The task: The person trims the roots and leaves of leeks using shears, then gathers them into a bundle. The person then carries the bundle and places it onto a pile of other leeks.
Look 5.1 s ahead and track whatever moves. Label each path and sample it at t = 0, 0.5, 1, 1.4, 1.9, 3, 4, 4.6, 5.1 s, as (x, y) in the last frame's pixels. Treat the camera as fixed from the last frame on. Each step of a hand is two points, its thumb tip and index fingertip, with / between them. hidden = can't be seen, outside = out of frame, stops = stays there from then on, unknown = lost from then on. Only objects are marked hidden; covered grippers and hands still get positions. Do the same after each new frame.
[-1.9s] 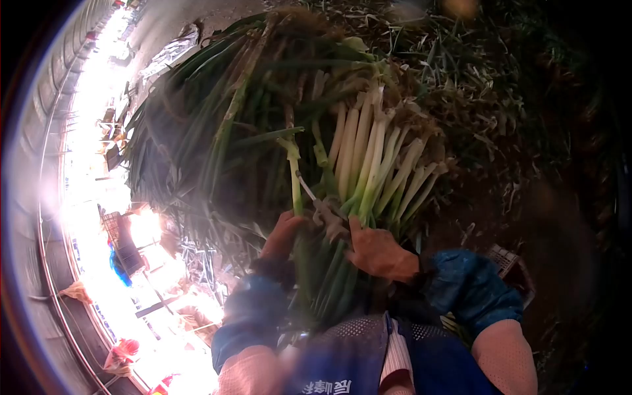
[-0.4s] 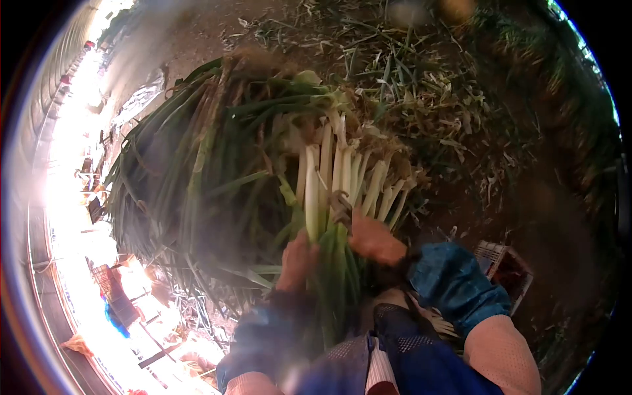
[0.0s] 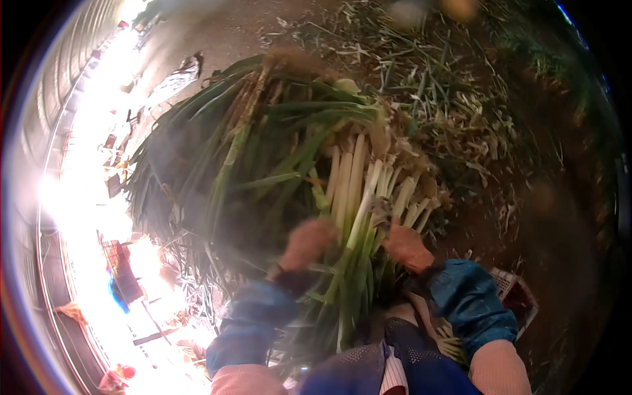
cloth-wrapped trimming tool with metal tip: (382, 213) (364, 235) (330, 239) (330, 233) (346, 256) (331, 236) (331, 202) (370, 209) (374, 194)
leek: (230, 160) (261, 186) (302, 230) (301, 252) (302, 184) (305, 253) (311, 265) (338, 243) (350, 252)
left hand: (327, 234)/(330, 226) (260, 213)/(253, 204) (311, 261)/(313, 244) (307, 288)/(305, 274) (311, 195)/(301, 190) (304, 264)/(311, 266) (312, 276)/(317, 273) (334, 259)/(333, 244) (344, 272)/(337, 251)
right hand: (381, 246)/(391, 225) (367, 267)/(380, 248) (347, 274)/(356, 249) (343, 268)/(354, 244) (363, 287)/(371, 269) (349, 265)/(358, 248) (340, 235)/(349, 216) (371, 240)/(388, 217) (381, 220)/(391, 205)

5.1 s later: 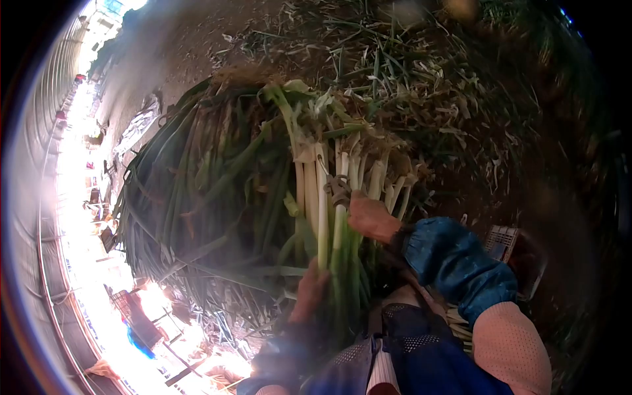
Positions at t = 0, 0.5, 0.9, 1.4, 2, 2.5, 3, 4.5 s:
cloth-wrapped trimming tool with metal tip: (339, 190) (374, 183) (340, 214) (283, 232) (275, 235) (288, 222) (291, 241) (313, 206)
leek: (323, 255) (306, 248) (279, 215) stops
leek: hidden hidden hidden (243, 213) (245, 214) (243, 209) (251, 214) (294, 239)
left hand: (328, 273)/(316, 254) (286, 252)/(284, 232) (216, 234)/(211, 229) (269, 268)/(264, 261) (269, 266)/(262, 261) (240, 224)/(238, 218) (264, 219)/(253, 215) (304, 254)/(291, 242)
right hand: (351, 214)/(359, 195) (369, 207)/(380, 192) (350, 248)/(361, 220) (303, 260)/(308, 228) (301, 258)/(303, 242) (304, 250)/(310, 229) (312, 274)/(317, 243) (329, 234)/(336, 207)

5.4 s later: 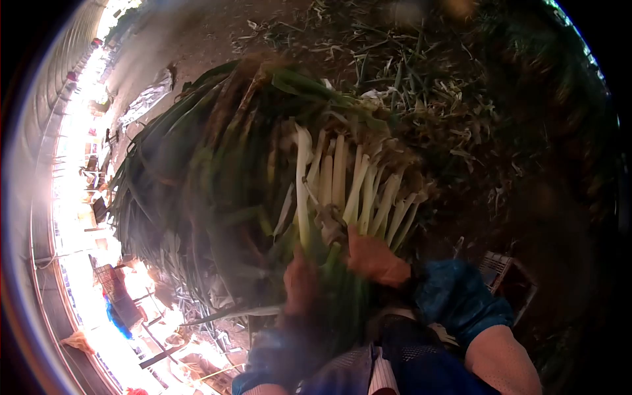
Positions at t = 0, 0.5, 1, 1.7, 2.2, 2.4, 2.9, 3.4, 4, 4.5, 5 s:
cloth-wrapped trimming tool with metal tip: (332, 223) (358, 197) (343, 220) (294, 252) (302, 222) (315, 231) (303, 243) (307, 234) (297, 237) (312, 262) (353, 214)
leek: (304, 237) (317, 247) (295, 244) stops
leek: hidden hidden hidden (258, 225) (252, 242) (251, 204) (266, 227) (268, 261) (268, 291) (245, 241) (322, 261)
left hand: (314, 262)/(300, 243) (321, 274)/(314, 254) (230, 194)/(221, 188) (288, 252)/(285, 249) (279, 249)/(275, 249) (258, 203)/(253, 203) (269, 230)/(261, 225) (272, 263)/(265, 256) (293, 292)/(278, 283) (259, 239)/(250, 228) (310, 261)/(308, 256)
right hand: (345, 255)/(354, 230) (368, 220)/(378, 206) (353, 258)/(354, 245) (314, 280)/(321, 256) (317, 249)/(326, 233) (328, 263)/(338, 243) (320, 279)/(331, 255) (321, 269)/(330, 246) (313, 262)/(319, 246) (331, 293)/(339, 271) (360, 246)/(370, 226)

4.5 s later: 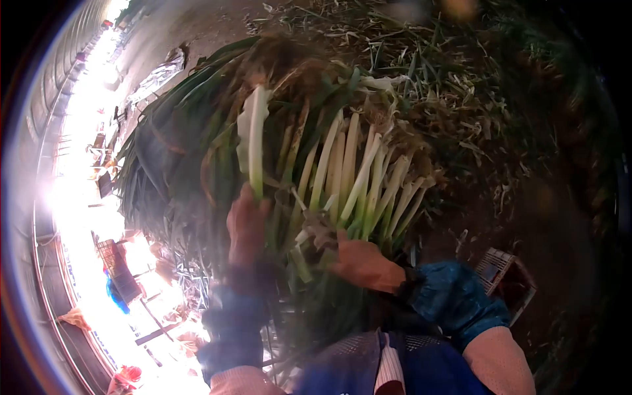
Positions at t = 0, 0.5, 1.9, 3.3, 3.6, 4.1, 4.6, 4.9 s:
cloth-wrapped trimming tool with metal tip: (319, 230) (362, 186) (341, 223) (326, 206) (322, 207) (322, 183) (373, 213) (373, 185)
leek: (257, 188) (332, 217) (317, 196) stops
leek: hidden hidden (252, 154) (299, 225) (300, 229) (304, 223) (351, 178) (356, 216)
left hand: (267, 204)/(258, 193) (316, 232)/(314, 228) (258, 173)/(256, 172) (304, 241)/(296, 234) (306, 246)/(297, 238) (307, 242)/(297, 234) (333, 198)/(332, 180) (342, 243)/(339, 231)
right hand: (336, 263)/(345, 242) (367, 218)/(378, 200) (358, 252)/(364, 236) (341, 239)/(352, 215) (339, 235)/(344, 217) (331, 210)/(339, 199) (377, 248)/(392, 229) (378, 216)/(391, 204)

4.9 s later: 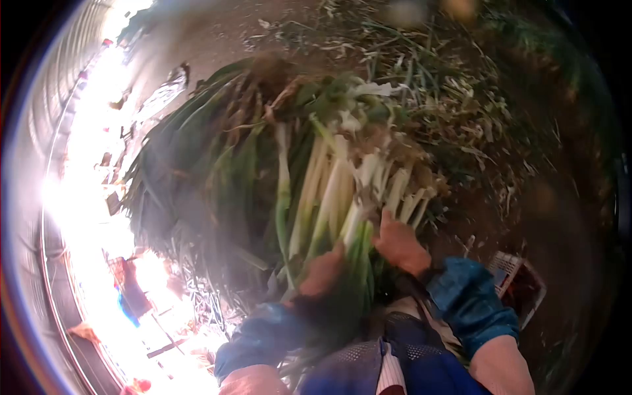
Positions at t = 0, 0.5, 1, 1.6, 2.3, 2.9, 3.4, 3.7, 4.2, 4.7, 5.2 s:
cloth-wrapped trimming tool with metal tip: (368, 203) (352, 223) (300, 254) (313, 222) (312, 247) (314, 238) (312, 228) (307, 223) (362, 208) (365, 200) (338, 229)
leek: (348, 237) (319, 234) stops
leek: hidden (219, 184) (242, 241) (240, 231) (262, 208) (268, 252) (272, 267) (262, 258) (348, 225) (298, 218) (298, 218)
left hand: (341, 260)/(338, 248) (234, 205)/(219, 194) (289, 267)/(272, 255) (271, 236)/(261, 223) (272, 213)/(264, 200) (289, 259)/(290, 251) (302, 269)/(303, 259) (292, 262)/(291, 248) (338, 245)/(330, 232) (271, 186)/(273, 181) (272, 195)/(264, 191)
right hand: (374, 233)/(387, 220) (357, 255)/(370, 235) (322, 280)/(329, 254) (327, 253)/(336, 231) (328, 281)/(340, 255) (331, 266)/(339, 243) (329, 256)/(335, 239) (324, 244)/(331, 229) (368, 241)/(384, 219) (373, 231)/(383, 214) (346, 261)/(358, 238)

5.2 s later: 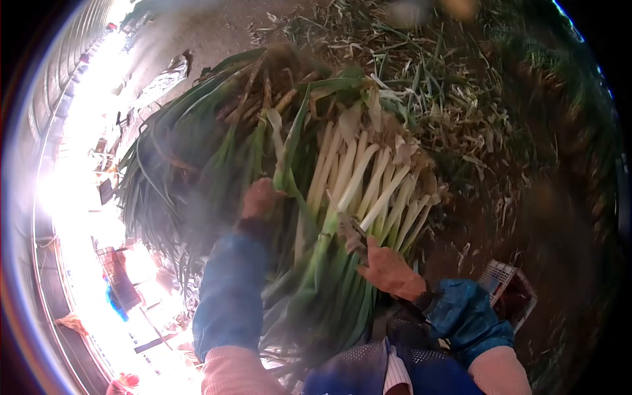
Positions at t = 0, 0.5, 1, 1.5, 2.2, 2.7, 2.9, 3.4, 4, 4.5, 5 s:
cloth-wrapped trimming tool with metal tip: (352, 233) (325, 231) (324, 217) (325, 225) (371, 201) (361, 214) (364, 204) (333, 217) (310, 239) (332, 230) (361, 222)
leek: (279, 178) (302, 218) (299, 239) (303, 249) (332, 250) (324, 228) (324, 209) (331, 229) stops
leek: hidden (257, 142) (257, 142) (257, 142) (257, 142) (257, 142) (257, 142) (269, 172) (279, 226) (296, 210) (334, 210)
left hand: (281, 193)/(272, 188) (306, 229)/(294, 222) (307, 247)/(299, 229) (311, 263)/(311, 250) (342, 262)/(334, 244) (345, 253)/(335, 238) (330, 230)/(324, 224) (268, 200)/(259, 181) (283, 273)/(272, 253) (306, 215)/(297, 214) (339, 224)/(329, 217)
right hand: (359, 267)/(372, 243) (343, 266)/(351, 248) (335, 245)/(345, 227) (341, 250)/(349, 235) (372, 235)/(387, 215) (365, 239)/(380, 219) (366, 235)/(382, 218) (340, 251)/(354, 232) (332, 270)/(342, 245) (348, 266)/(359, 243) (369, 251)/(382, 233)

